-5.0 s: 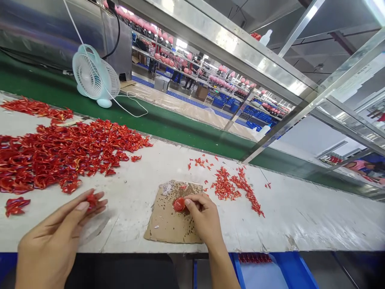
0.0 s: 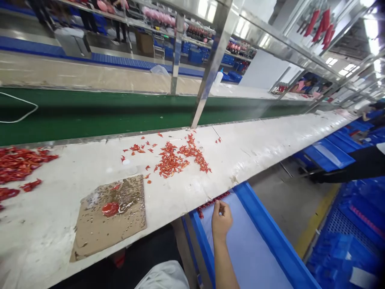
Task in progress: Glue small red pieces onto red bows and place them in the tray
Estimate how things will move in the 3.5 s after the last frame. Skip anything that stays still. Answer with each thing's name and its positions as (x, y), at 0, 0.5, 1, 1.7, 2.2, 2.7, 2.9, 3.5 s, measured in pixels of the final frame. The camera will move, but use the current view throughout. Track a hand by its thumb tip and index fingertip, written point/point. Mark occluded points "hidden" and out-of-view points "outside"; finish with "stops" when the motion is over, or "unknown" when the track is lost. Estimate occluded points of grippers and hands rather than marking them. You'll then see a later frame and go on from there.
red bow: hidden hidden (72, 255) (42, 258) (36, 258) (50, 251) (29, 264) (28, 272)
small red piece: hidden hidden hidden hidden (125, 205) (65, 235) (11, 276) hidden
right hand: (215, 202)/(215, 201) (162, 180)/(158, 179) (163, 186)/(164, 186) (164, 194)/(163, 191) (129, 202)/(128, 201) (70, 230)/(68, 229) (21, 266)/(14, 266) (21, 273)/(10, 276)

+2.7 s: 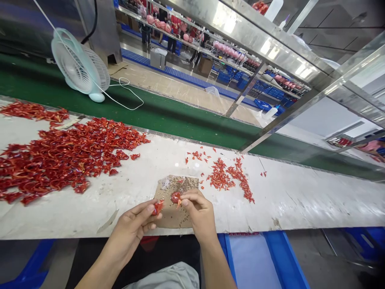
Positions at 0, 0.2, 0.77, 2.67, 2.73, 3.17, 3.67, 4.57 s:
red bow: (158, 207) (167, 211) (165, 216) (233, 235) (232, 235) hidden hidden hidden
red bow: hidden hidden hidden hidden hidden (132, 170) (132, 170) (133, 178)
small red piece: (179, 202) (171, 214) hidden hidden hidden hidden hidden hidden
left hand: (155, 206)/(157, 201) (165, 206)/(170, 202) (166, 211)/(172, 207) unknown
right hand: (183, 200)/(180, 199) (175, 211)/(173, 209) (169, 215)/(166, 213) (235, 239)/(235, 235) (238, 238)/(238, 236) (233, 190)/(230, 189) (223, 196)/(221, 193) (185, 197)/(184, 197)

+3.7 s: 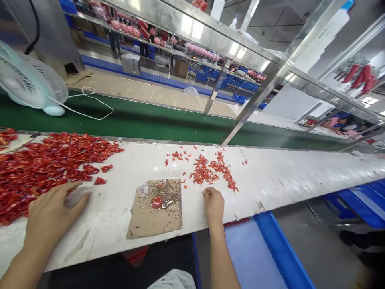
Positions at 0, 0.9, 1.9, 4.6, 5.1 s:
red bow: (100, 181) (101, 192) (141, 226) hidden hidden
right hand: (207, 192)/(206, 189) (162, 201)/(163, 201) (141, 224)/(143, 225) (204, 182)/(202, 180) (203, 192)/(200, 189)

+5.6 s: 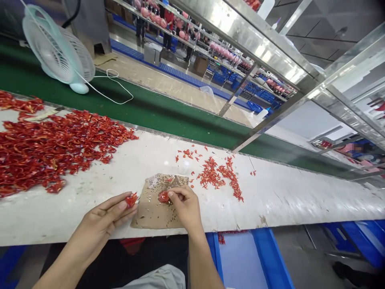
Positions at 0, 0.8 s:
red bow: (131, 200) (159, 210)
left hand: (130, 203)/(130, 194) (159, 205)/(166, 200)
right hand: (171, 193)/(167, 192) (164, 208)/(162, 207)

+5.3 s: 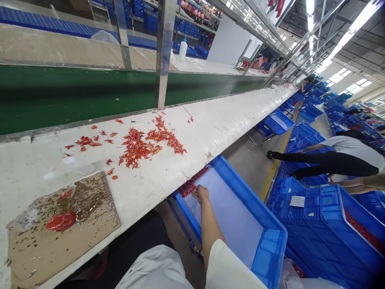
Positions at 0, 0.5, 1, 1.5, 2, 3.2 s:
small red piece: hidden hidden (113, 198) (23, 244) outside hidden
right hand: (196, 184)/(196, 185) (201, 183)/(201, 184) (114, 195)/(118, 190) (24, 240)/(28, 241) outside outside

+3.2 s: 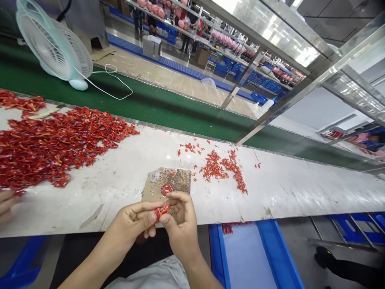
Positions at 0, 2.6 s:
left hand: (157, 214)/(162, 209) (132, 191)/(127, 181)
right hand: (165, 217)/(171, 199) (211, 178)/(210, 178)

